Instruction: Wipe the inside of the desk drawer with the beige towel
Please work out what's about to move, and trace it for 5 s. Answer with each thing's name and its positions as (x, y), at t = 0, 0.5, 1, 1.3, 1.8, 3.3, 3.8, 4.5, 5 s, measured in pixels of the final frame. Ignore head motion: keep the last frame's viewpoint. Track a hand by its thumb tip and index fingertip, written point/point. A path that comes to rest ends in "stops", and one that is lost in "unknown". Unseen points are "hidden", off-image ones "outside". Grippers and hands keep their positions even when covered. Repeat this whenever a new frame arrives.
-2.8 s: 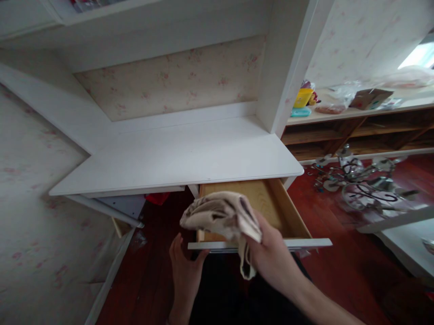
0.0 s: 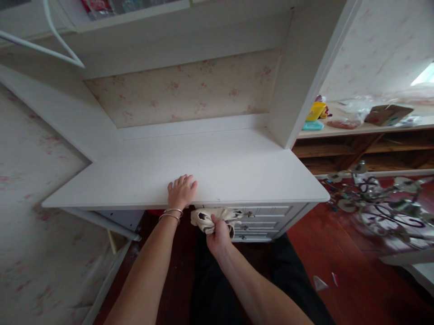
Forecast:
beige patterned towel: (214, 220) (262, 226) (289, 217) (259, 217) (219, 224) (231, 161) (212, 171) stops
right hand: (212, 213)/(217, 206) (256, 215)/(257, 212) (288, 214)/(290, 204) (257, 214)/(257, 206) (217, 220)/(221, 214) (227, 166)/(227, 160) (234, 181)/(233, 181) (304, 174)/(308, 178) (305, 175)/(309, 179)

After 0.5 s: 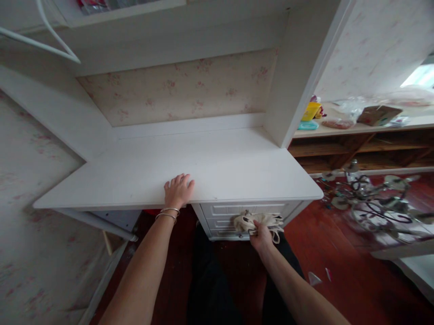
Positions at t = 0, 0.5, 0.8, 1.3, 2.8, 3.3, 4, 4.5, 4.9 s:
beige patterned towel: (258, 224) (284, 214) (255, 215) (215, 222) (227, 160) (208, 170) stops
right hand: (251, 213)/(253, 210) (283, 211)/(285, 202) (253, 212)/(253, 204) (213, 219)/(217, 212) (223, 165)/(223, 159) (230, 180)/(229, 179) (298, 172)/(302, 177) stops

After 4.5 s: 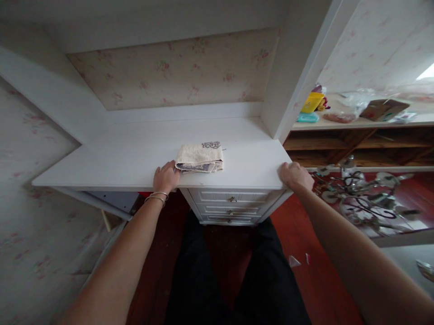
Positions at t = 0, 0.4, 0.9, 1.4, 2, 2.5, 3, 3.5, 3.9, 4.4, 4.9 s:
right hand: (286, 164)/(290, 169) (286, 165)/(289, 169) (285, 165)/(289, 169) (286, 165)/(289, 169) (286, 165)/(289, 169) (286, 165)/(289, 169) (286, 164)/(289, 169) (286, 165)/(288, 169) (286, 165)/(289, 169) (286, 166)/(289, 169) (281, 195)/(279, 199)

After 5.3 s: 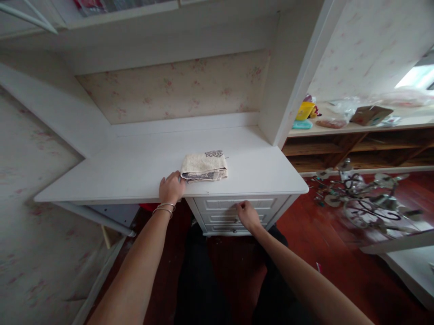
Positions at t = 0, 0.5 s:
right hand: (237, 204)/(237, 206) (239, 216)/(236, 216)

